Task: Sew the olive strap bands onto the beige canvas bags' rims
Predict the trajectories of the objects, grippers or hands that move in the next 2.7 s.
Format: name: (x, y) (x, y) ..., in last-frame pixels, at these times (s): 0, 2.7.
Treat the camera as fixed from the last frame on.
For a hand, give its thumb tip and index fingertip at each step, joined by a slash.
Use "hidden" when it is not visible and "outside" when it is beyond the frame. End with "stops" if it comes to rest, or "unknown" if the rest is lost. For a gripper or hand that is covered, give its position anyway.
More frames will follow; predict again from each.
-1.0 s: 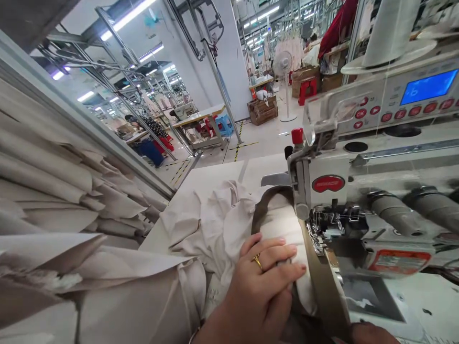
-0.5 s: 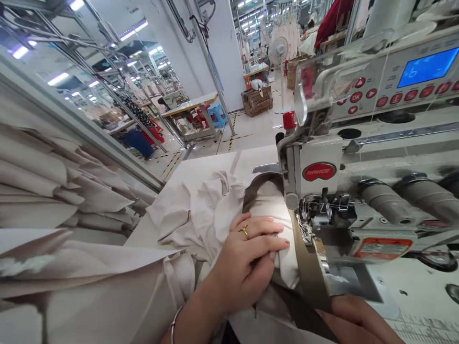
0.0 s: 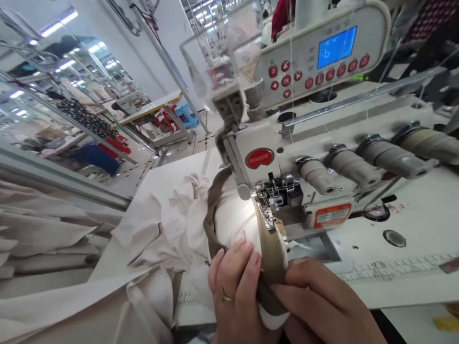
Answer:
beige canvas bag: (194, 225) (172, 231)
left hand: (257, 282)/(257, 262) (247, 271)/(258, 265)

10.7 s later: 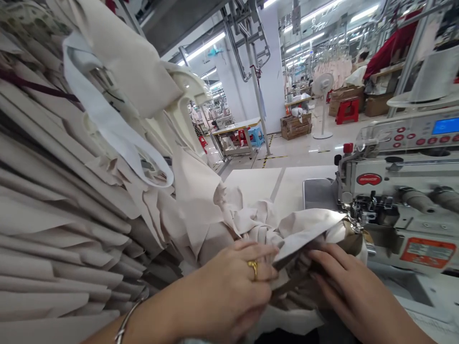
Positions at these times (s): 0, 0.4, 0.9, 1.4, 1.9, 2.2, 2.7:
beige canvas bag: (276, 234) (283, 242) (278, 237) (278, 244) stops
olive strap band: (308, 254) (309, 281) (311, 263) (317, 263) (311, 266) (306, 263) (305, 259)
left hand: (265, 302)/(259, 304) (264, 297)/(253, 305) (261, 289)/(250, 306) (259, 299)/(250, 312) (260, 324)/(251, 315) (250, 282)/(251, 305) (232, 280)/(249, 297)
right hand: (318, 273)/(306, 261) (330, 291)/(318, 292) (342, 287)/(324, 269) (345, 309)/(333, 319) (336, 283)/(323, 287) (335, 279)/(326, 283) (329, 275)/(327, 281)

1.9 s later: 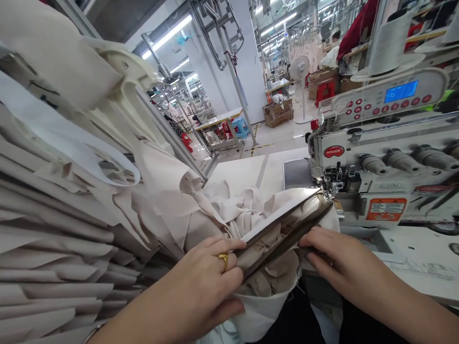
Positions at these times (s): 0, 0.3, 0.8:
left hand: (242, 301)/(233, 294) (228, 265)/(230, 286) (212, 267)/(229, 279)
right hand: (310, 252)/(300, 257) (309, 248)/(301, 254) (303, 245)/(302, 251)

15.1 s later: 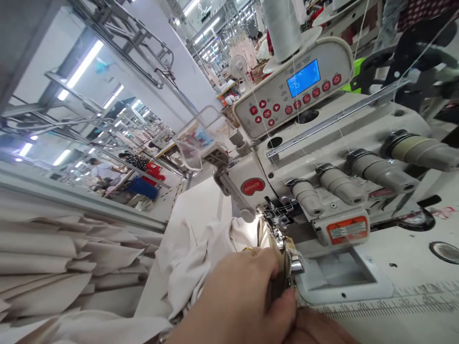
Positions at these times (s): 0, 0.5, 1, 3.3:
beige canvas bag: (208, 253) (206, 259) (204, 268) (207, 273)
olive strap band: (276, 260) (270, 250) (275, 254) (290, 286)
left hand: (278, 295)/(271, 298) (266, 282)/(269, 300) (271, 293)/(281, 308) (261, 294)/(276, 282)

